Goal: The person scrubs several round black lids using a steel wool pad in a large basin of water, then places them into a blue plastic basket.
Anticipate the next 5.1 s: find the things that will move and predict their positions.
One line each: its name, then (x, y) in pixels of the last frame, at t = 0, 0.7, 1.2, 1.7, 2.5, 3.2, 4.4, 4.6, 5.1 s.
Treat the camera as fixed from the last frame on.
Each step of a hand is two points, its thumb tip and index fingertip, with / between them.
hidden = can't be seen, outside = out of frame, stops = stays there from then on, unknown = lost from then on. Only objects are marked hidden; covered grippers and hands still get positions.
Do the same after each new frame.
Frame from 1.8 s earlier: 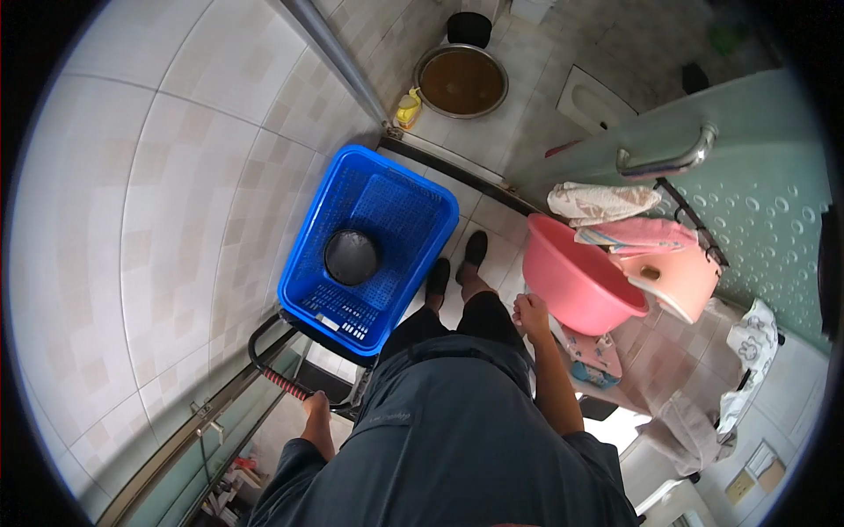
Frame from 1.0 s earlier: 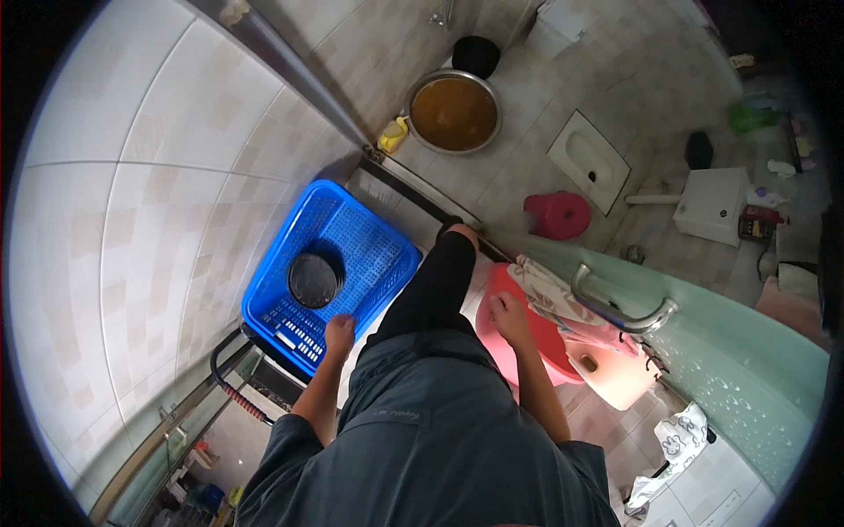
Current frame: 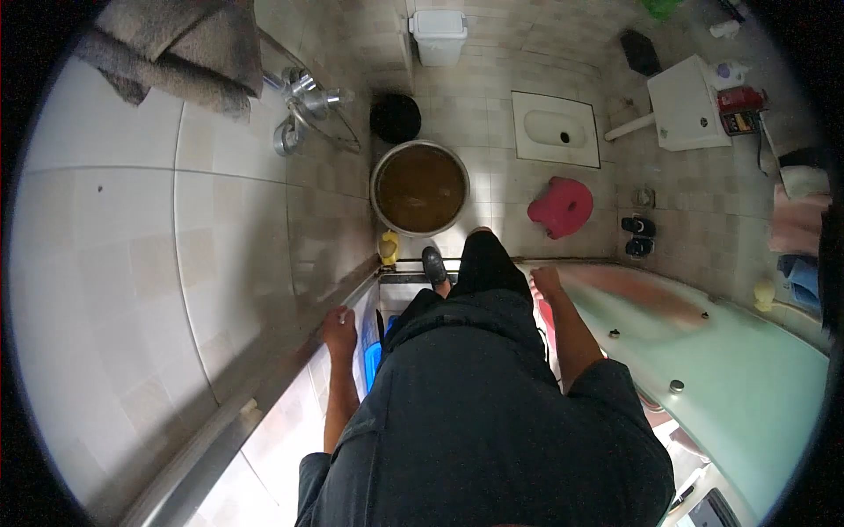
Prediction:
large steel basin: (419, 188) (419, 188) (419, 188) (419, 188) (419, 188) (423, 190) (456, 165) (452, 158) (452, 158)
left hand: (350, 312)/(343, 309) (373, 292)/(372, 295) (410, 237)/(415, 243) (417, 244)/(420, 248) (510, 249)/(497, 260) (509, 244)/(500, 254) (503, 246)/(493, 257) stops
right hand: (532, 272)/(528, 279) (531, 230)/(531, 236) (574, 201)/(581, 204) (591, 190)/(596, 196) (480, 162)/(484, 165) (460, 171)/(463, 175) (489, 132)/(490, 127) (483, 142)/(477, 136) (452, 153)/(444, 142)

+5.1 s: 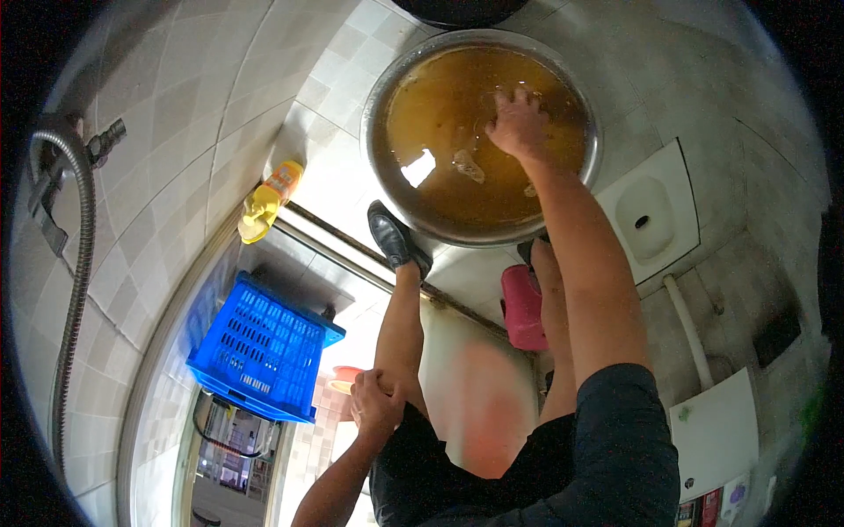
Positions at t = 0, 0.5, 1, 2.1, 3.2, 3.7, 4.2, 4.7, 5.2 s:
steel wool pad: hidden hidden hidden hidden (454, 90) (393, 177) (570, 173) (567, 161) (420, 220)
right hand: (490, 121)/(498, 88) (488, 152)/(499, 149) (456, 157)/(461, 153) (475, 105)/(474, 97) (444, 92)/(460, 83) (375, 199)/(391, 179) (550, 217)/(556, 192) (560, 189)/(558, 172) (408, 235)/(426, 212)

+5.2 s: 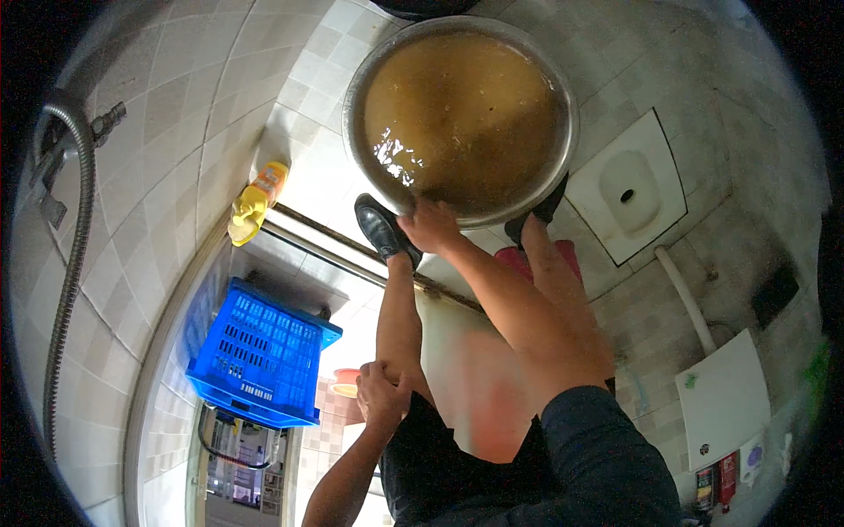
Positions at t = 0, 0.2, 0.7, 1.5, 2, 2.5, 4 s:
steel wool pad: (409, 206) (370, 144) (513, 41) (388, 55) (450, 207) (542, 68) (491, 192)
right hand: (398, 221)/(414, 198) (349, 152)/(372, 140) (538, 42)/(519, 27) (371, 57)/(373, 68) (433, 228)/(444, 211) (565, 100)/(552, 75) (495, 191)/(490, 182)

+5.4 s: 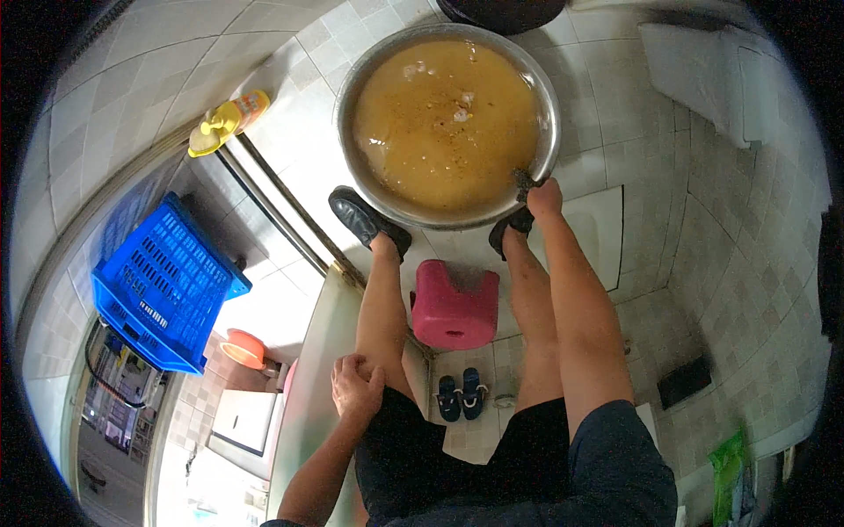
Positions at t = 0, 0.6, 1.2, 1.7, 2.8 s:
large steel basin: (448, 126) (411, 114) (390, 105) (376, 104) (376, 104)
steel wool pad: (525, 183) (484, 188) (437, 193) (459, 222) (452, 128)
pink plastic stool: (455, 306) (455, 306) (455, 306) (462, 306) (457, 285)
left hand: (377, 371)/(361, 361) (378, 368)/(360, 357) (377, 373)/(359, 359) (449, 318)/(450, 299) (437, 293)/(439, 263)
right hand: (529, 189)/(536, 177) (488, 192)/(497, 184) (440, 196)/(435, 191) (463, 226)/(459, 209) (470, 137)/(457, 115)

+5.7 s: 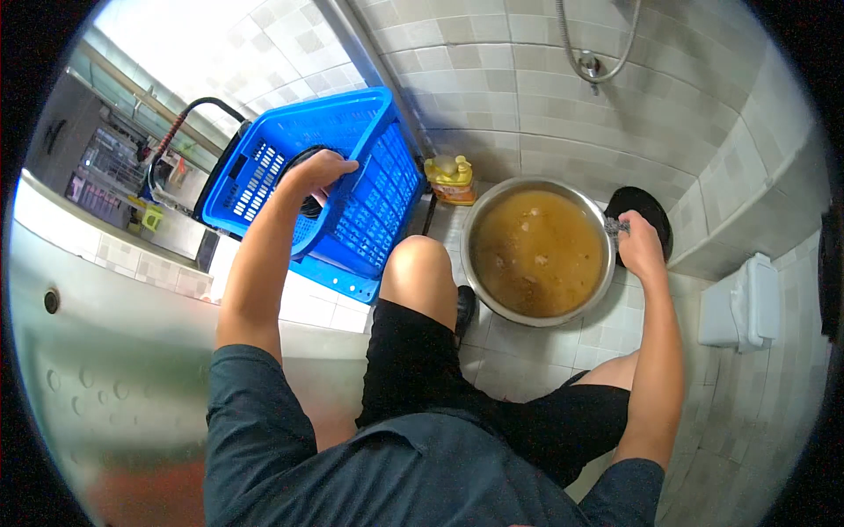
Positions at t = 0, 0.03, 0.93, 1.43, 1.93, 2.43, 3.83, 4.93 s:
steel wool pad: (616, 227) (617, 227) (629, 257) (620, 257) (622, 253) (622, 250) (627, 236) (624, 239)
round black lid: (309, 178) (309, 178) (313, 176) (302, 179) (305, 171) (301, 174) (504, 259) (509, 267)
left hand: (353, 158)/(343, 172) (353, 154)/(345, 172) (304, 196)/(302, 196) (294, 212)/(299, 210) (298, 188)/(299, 192) (282, 184)/(287, 192) (486, 250)/(476, 245) (498, 269)/(490, 268)
right hand: (621, 229)/(621, 216) (623, 230)/(624, 218) (634, 256)/(632, 249) (627, 252)/(628, 250) (625, 255)/(627, 246) (620, 250)/(622, 241) (634, 241)/(635, 230) (631, 245)/(633, 233)

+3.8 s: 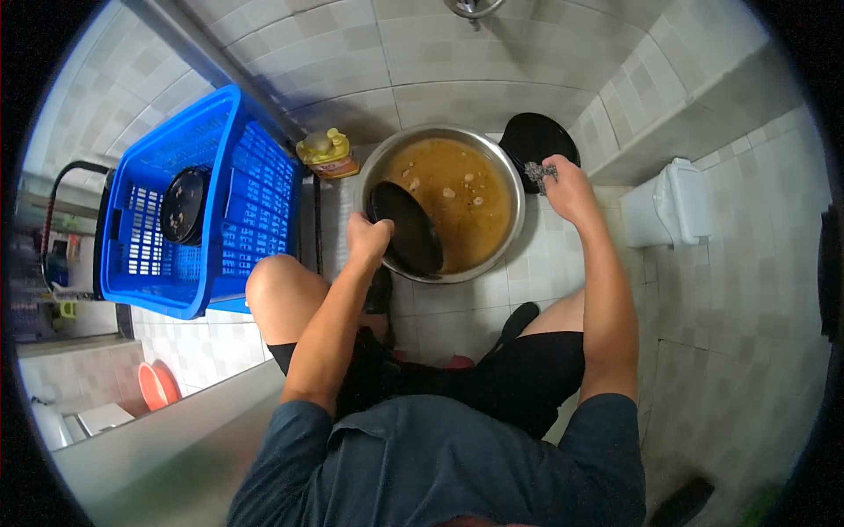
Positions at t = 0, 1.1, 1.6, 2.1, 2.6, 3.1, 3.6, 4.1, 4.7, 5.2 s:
steel wool pad: (538, 171) (535, 175) (541, 180) (524, 172) (524, 180) (538, 191) (533, 186) (551, 187) (530, 182) (534, 170)
round black lid with food scraps: (183, 206) (183, 206) (183, 206) (183, 206) (183, 206) (183, 206) (179, 201) (190, 191) (164, 216) (122, 174)
left hand: (383, 224)/(370, 221) (402, 232)/(393, 233) (408, 217)/(410, 218) (409, 145)/(408, 152) (169, 139)/(173, 144) (181, 234)/(181, 237) (197, 231)/(196, 236) (200, 229)/(205, 229) (175, 226)/(178, 226) (131, 194)/(135, 191)
right hand: (548, 175)/(546, 163) (545, 180)/(544, 167) (549, 183)/(548, 170) (534, 174)/(532, 160) (535, 180)/(533, 168) (537, 192)/(535, 185) (535, 183)/(533, 175) (551, 185)/(550, 177) (533, 182)/(535, 175) (533, 172)/(532, 162)

